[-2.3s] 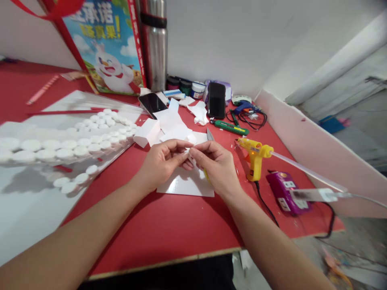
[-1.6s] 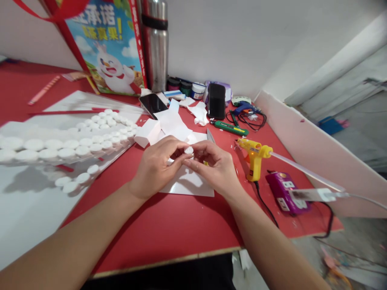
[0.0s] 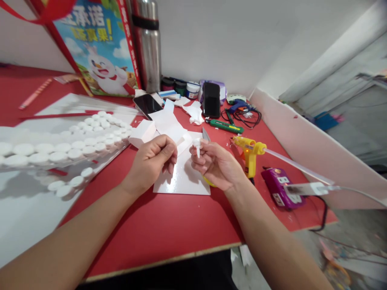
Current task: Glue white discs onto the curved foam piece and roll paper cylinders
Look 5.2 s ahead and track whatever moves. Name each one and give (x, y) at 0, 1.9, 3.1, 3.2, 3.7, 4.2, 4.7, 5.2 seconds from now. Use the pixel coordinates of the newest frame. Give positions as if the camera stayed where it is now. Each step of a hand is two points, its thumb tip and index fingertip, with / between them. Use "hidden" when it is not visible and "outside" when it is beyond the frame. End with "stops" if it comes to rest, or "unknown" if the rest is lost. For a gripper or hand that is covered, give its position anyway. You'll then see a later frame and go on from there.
small white paper disc: (197, 143) (184, 147) (187, 147) (187, 147) (186, 148) (188, 150) (189, 151) (186, 153)
yellow and red handled scissors: (206, 137) (242, 152) (204, 170) (204, 170) (214, 168) (212, 172) stops
left hand: (179, 143)/(175, 157) (183, 149)/(181, 141) (185, 152)/(183, 145) (186, 152)/(183, 146) (186, 150)/(182, 144) (188, 154)/(187, 145) (188, 156)/(187, 148) (187, 156)/(185, 152)
right hand: (198, 142)/(198, 148) (228, 171)/(231, 167) (188, 180)/(210, 174) (188, 179)/(211, 176) (201, 172)/(220, 182) (197, 186)/(217, 170) (196, 186)/(216, 173) (198, 185)/(217, 184)

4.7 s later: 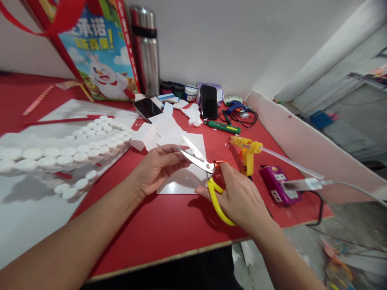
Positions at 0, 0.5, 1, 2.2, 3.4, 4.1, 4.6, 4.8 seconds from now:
small white paper disc: (189, 151) (187, 153) (187, 152) (187, 155) (172, 156) (151, 166) (153, 163) (153, 163)
yellow and red handled scissors: (210, 172) (210, 173) (227, 168) (219, 161) (219, 158) stops
yellow hot glue gun: (248, 150) (248, 150) (248, 150) (248, 150) (248, 150) (248, 150) (257, 151) (254, 149)
left hand: (188, 156)/(187, 148) (187, 156)/(185, 153) (186, 154)/(187, 146) (189, 160)/(186, 148) (175, 159)/(174, 157) (152, 167)/(149, 171) (151, 142)/(151, 145) (157, 138)/(157, 144)
right hand: (196, 185)/(215, 172) (198, 184)/(217, 183) (212, 172)/(230, 183) (217, 169)/(229, 169) (217, 164)/(230, 165) (229, 165)/(229, 171) (259, 160)/(263, 164) (250, 160)/(258, 162)

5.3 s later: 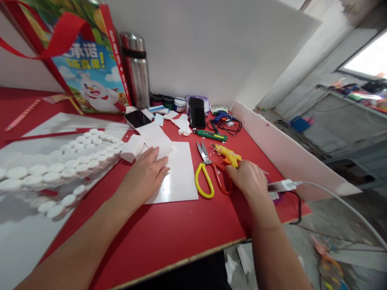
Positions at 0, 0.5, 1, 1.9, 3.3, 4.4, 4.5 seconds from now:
yellow hot glue gun: (230, 156) (233, 154) (237, 151) hidden (235, 153) stops
notched white paper sheet: (157, 140) (156, 140) (155, 140) (161, 137) (176, 164) (180, 163) (180, 163)
left hand: (167, 166)/(168, 160) (166, 167)/(165, 155) (166, 167)/(166, 155) (155, 125)/(155, 121) (146, 135)/(150, 141) (158, 147)/(164, 145) (157, 148)/(163, 148)

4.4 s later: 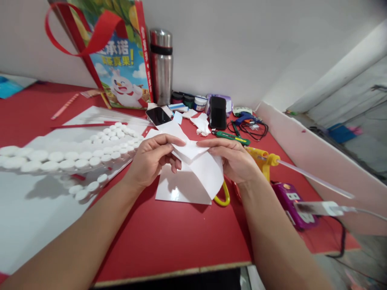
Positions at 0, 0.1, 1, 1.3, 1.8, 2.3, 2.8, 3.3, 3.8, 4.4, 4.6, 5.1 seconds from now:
notched white paper sheet: (200, 165) (200, 165) (198, 167) (198, 167) (197, 173) (197, 173) (194, 169) (196, 172) (195, 168) (196, 168) (202, 168) (201, 169)
left hand: (178, 146)/(184, 145) (177, 147)/(182, 147) (182, 143)/(185, 141) (187, 152)/(187, 145) (191, 158)/(193, 154) (191, 158)/(192, 153) (186, 151)/(186, 142) (186, 147)/(184, 142) (186, 148)/(184, 154) (185, 146)/(184, 152) (184, 149)/(187, 147) (180, 149)/(187, 145)
right hand: (208, 151)/(201, 143) (208, 151)/(202, 146) (200, 152)/(195, 153) (204, 146)/(196, 149) (213, 135)/(216, 144) (210, 139)/(214, 143) (192, 153)/(188, 154) (194, 154)/(193, 163) (191, 158)/(196, 157) (194, 158)/(200, 151) (196, 160)/(201, 153) (205, 169)/(201, 149)

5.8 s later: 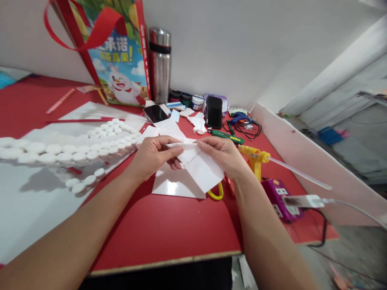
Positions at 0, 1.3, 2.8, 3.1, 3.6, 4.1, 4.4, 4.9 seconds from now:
notched white paper sheet: (200, 164) (204, 175) (215, 177) (212, 178) (211, 177) (211, 179) (188, 160) (188, 159)
left hand: (188, 150)/(187, 145) (178, 156)/(181, 162) (184, 163)/(182, 170) (188, 165)/(183, 172) (189, 161)/(188, 171) (189, 159)/(186, 170) (185, 156)/(185, 172) (188, 160)/(185, 168)
right hand: (196, 146)/(194, 148) (182, 159)/(182, 161) (189, 161)/(197, 170) (189, 160)/(196, 168) (189, 162)/(193, 168) (191, 161)/(195, 168) (191, 162)/(192, 170) (190, 160)/(191, 169)

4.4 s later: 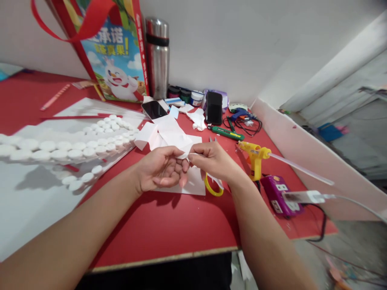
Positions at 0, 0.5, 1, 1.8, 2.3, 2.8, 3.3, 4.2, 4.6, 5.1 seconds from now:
notched white paper sheet: (187, 156) (187, 156) (201, 168) (200, 169) (203, 168) (207, 172) stops
left hand: (184, 153)/(184, 169) (188, 156)/(184, 165) (187, 150)/(180, 160) (183, 150)/(178, 157) (184, 149)/(177, 158) (184, 149)/(179, 159) (182, 149)/(178, 156) (177, 153)/(187, 142) (185, 153)/(193, 142) (187, 149)/(192, 154)
right hand: (191, 158)/(192, 167) (189, 157)/(191, 165) (186, 150)/(190, 159) (185, 147)/(187, 157) (188, 141)/(185, 149) (184, 148)/(192, 152) (186, 150)/(190, 152) (186, 148)/(188, 150) (187, 147)/(188, 151) (182, 147)/(189, 153)

